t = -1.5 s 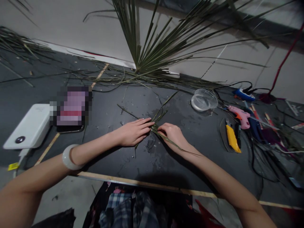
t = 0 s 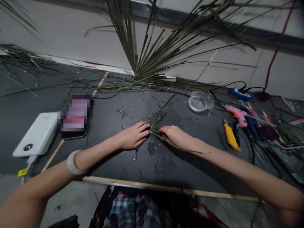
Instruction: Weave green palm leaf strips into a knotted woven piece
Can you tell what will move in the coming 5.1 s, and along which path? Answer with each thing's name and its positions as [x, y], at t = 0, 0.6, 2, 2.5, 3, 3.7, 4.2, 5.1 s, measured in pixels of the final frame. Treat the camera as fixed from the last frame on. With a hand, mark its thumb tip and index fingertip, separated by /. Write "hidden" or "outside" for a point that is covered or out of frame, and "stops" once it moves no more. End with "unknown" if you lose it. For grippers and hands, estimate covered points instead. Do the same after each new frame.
right hand: [163, 135]/[160, 138] [163, 139]/[157, 135] [161, 132]/[160, 133] [159, 133]/[160, 137] [159, 135]/[160, 135] [160, 131]/[158, 130] [161, 133]/[157, 134] [159, 150]/[154, 137]

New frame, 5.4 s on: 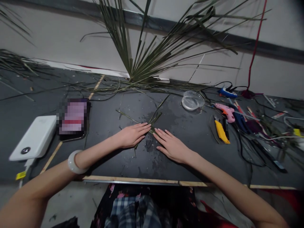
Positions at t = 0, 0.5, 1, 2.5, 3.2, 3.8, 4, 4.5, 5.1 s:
right hand: [156, 147]/[151, 135] [156, 143]/[150, 135] [155, 136]/[155, 137] [152, 133]/[151, 134] [151, 128]/[152, 129] [151, 128]/[151, 129] [151, 128]/[151, 129] [154, 127]/[155, 131] [151, 128]/[153, 130]

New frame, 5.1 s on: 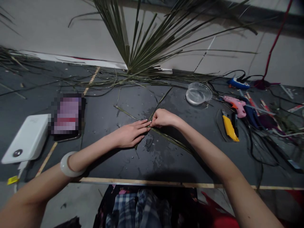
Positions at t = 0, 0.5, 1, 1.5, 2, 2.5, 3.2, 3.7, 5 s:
right hand: [151, 126]/[153, 128] [153, 122]/[156, 127] [158, 123]/[157, 123] [156, 132]/[160, 134] [158, 127]/[156, 126] [159, 124]/[153, 128] [152, 127]/[153, 126] [153, 127]/[150, 126] [158, 124]/[150, 124]

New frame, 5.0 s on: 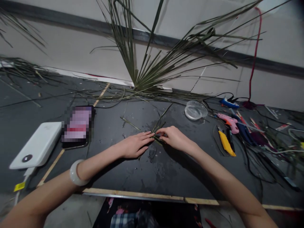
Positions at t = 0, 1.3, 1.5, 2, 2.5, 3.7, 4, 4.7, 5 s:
right hand: [162, 136]/[155, 135] [158, 135]/[161, 139] [156, 133]/[158, 132] [164, 148]/[157, 141] [161, 146]/[156, 141] [163, 139]/[156, 134] [164, 139]/[155, 135] [163, 143]/[166, 143] [166, 144]/[166, 143]

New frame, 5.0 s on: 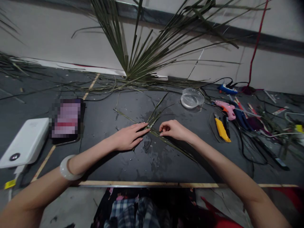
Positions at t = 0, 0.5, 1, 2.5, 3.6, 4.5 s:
left hand: [142, 138]/[150, 130] [142, 139]/[150, 130] [142, 139]/[150, 130] [140, 130]/[146, 125] [148, 133]/[150, 132] [146, 137]/[151, 131]
right hand: [160, 135]/[160, 134] [163, 135]/[159, 134] [152, 132]/[149, 132] [154, 136]/[146, 132] [154, 138]/[147, 133] [158, 133]/[156, 134]

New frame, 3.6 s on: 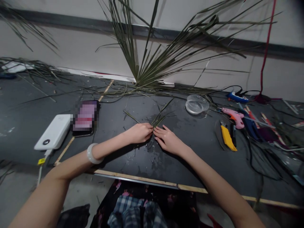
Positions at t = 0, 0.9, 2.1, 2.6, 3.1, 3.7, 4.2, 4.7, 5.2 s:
left hand: [152, 134]/[153, 133] [150, 137]/[155, 132] [150, 138]/[155, 132] [147, 135]/[153, 130] [144, 138]/[154, 132] stops
right hand: [156, 138]/[150, 133] [160, 135]/[159, 135] [158, 135]/[157, 134] [156, 130]/[156, 131] [155, 130]/[156, 130] [157, 128]/[157, 128] [159, 128]/[163, 132] [158, 134]/[161, 135] [154, 130]/[153, 127]

